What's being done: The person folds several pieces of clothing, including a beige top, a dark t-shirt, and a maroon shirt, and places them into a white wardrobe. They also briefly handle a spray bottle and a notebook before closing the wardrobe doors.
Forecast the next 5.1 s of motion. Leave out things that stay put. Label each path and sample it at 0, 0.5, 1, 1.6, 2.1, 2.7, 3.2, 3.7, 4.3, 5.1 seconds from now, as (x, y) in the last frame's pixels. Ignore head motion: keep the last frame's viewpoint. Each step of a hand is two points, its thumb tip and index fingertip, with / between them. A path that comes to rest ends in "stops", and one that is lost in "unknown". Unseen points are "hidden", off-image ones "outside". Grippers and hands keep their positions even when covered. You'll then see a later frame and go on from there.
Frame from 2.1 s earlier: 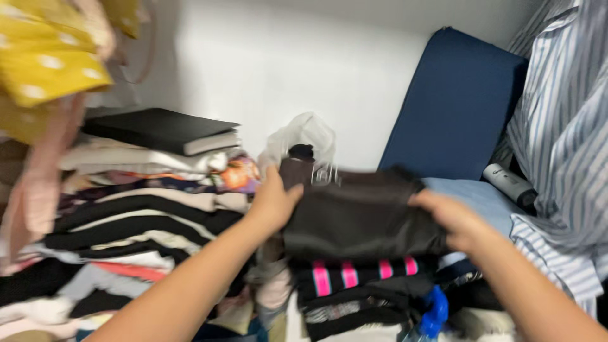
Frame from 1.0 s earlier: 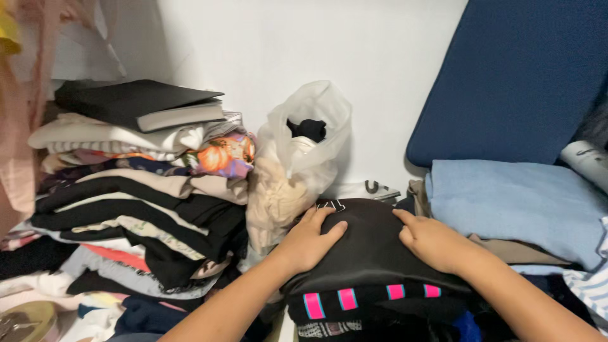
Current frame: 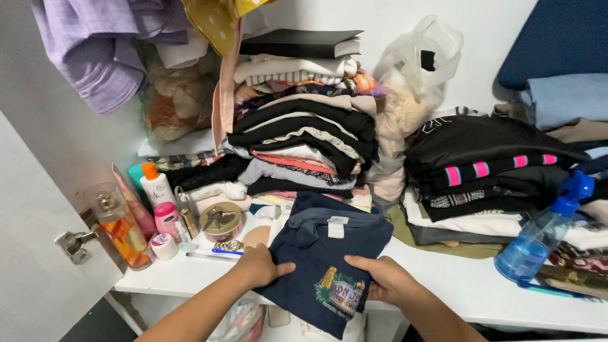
navy printed t-shirt: (325, 264) (342, 242) (541, 80) (494, 137) (520, 116) (533, 104) (522, 75) (508, 126) (509, 122) (470, 100)
folded white t-shirt: hidden (409, 285) (474, 153) (467, 180) (497, 160) stops
translucent plastic bag of garments: (410, 95) (410, 95) (410, 95) (410, 95) (402, 85) (414, 76) stops
blue spray bottle: (537, 237) (537, 237) (537, 237) (537, 237) (537, 237) (537, 237) (537, 237) (537, 237) (530, 241) (280, 194)
left hand: (294, 266)/(260, 259) (295, 232)/(311, 254) (444, 73)/(460, 88) (431, 138)/(415, 156) (406, 115)/(408, 106) (508, 139)/(498, 111) (476, 88)/(493, 65) (518, 116)/(500, 104) (471, 134)/(465, 121) (275, 208)/(267, 158)
right hand: (350, 259)/(348, 269) (380, 212)/(369, 221) outside/(596, 53) (510, 122)/(513, 114) (492, 166)/(463, 117) (539, 146)/(509, 114) (542, 99)/(516, 69) (513, 127)/(499, 119) (572, 227)/(555, 194) (292, 130)/(288, 126)

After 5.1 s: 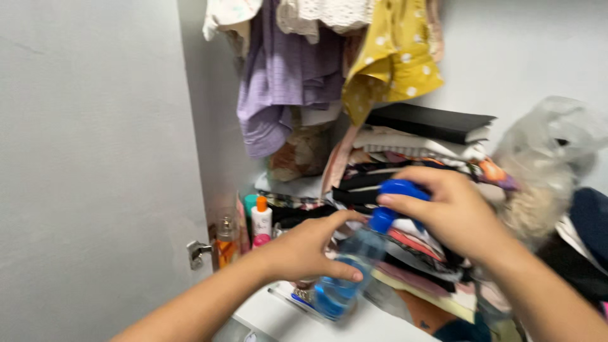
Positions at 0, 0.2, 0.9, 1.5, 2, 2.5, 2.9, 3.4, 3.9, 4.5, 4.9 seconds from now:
blue spray bottle: (356, 256) (298, 216) (297, 212) (297, 235) (293, 230) (294, 217) (294, 217) (294, 217) hidden hidden hidden
round gold-lidded tin: hidden (304, 262) (311, 272) (319, 272) (317, 268) (313, 270) (313, 270) (313, 270) hidden hidden hidden
black notebook: (432, 123) (432, 123) (432, 123) (432, 123) (432, 123) (432, 123) (432, 123) (432, 123) (419, 128) outside outside
left hand: (355, 277)/(357, 222) (314, 229)/(305, 193) (309, 225)/(297, 195) (301, 242)/(289, 216) (295, 234)/(280, 221) (347, 218)/(341, 208) (366, 208)/(377, 196) (380, 193)/(368, 183) (388, 167)/(389, 130) (490, 152)/(484, 137) (603, 191)/(589, 183)
right hand: (390, 204)/(385, 198) (345, 171)/(338, 159) (312, 290)/(313, 259) (321, 293)/(319, 242) (323, 276)/(323, 238) (453, 250)/(452, 237) (455, 250)/(442, 230) (464, 240)/(467, 233) (457, 153)/(453, 137) outside outside

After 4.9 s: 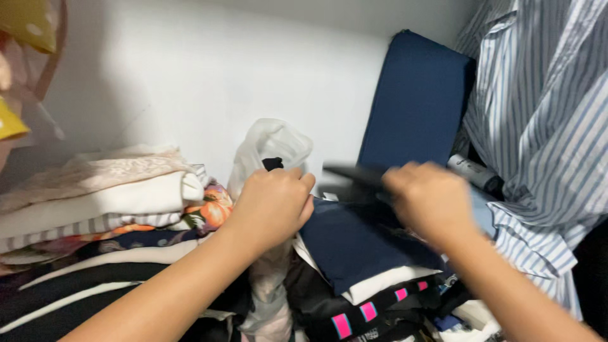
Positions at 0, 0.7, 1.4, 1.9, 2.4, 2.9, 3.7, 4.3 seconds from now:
black notebook: (366, 182) (373, 215) (391, 218) (363, 225) (365, 225) (372, 224) (375, 226) (369, 213)
silver perfume bottle: (473, 173) (473, 173) (473, 173) (460, 166) (449, 139) (355, 168) (345, 189) hidden
left hand: (310, 199)/(299, 194) (381, 286)/(378, 231) (365, 220)/(352, 207) (347, 223)/(327, 209) (351, 224)/(331, 210) (354, 222)/(331, 208) (355, 222)/(333, 208) (342, 210)/(333, 205)
right hand: (393, 201)/(391, 187) (390, 233)/(376, 224) (490, 225)/(486, 195) (459, 182)/(471, 163) (443, 148)/(457, 134) (347, 177)/(356, 148) (348, 196)/(342, 198) (413, 209)/(403, 193)

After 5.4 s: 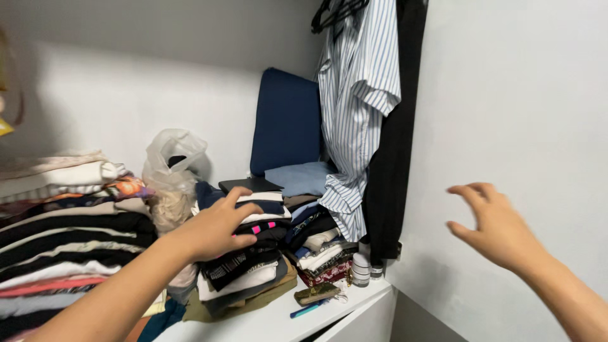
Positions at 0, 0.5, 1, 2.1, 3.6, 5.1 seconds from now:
white upper wardrobe door with brass handle: (513, 143) (513, 143) hidden (470, 179) (437, 204) (437, 204)
small white lower cabinet door: (366, 323) (366, 323) (366, 323) (366, 323) (366, 323) outside
left hand: (252, 244)/(259, 214) outside/(231, 339) outside unknown

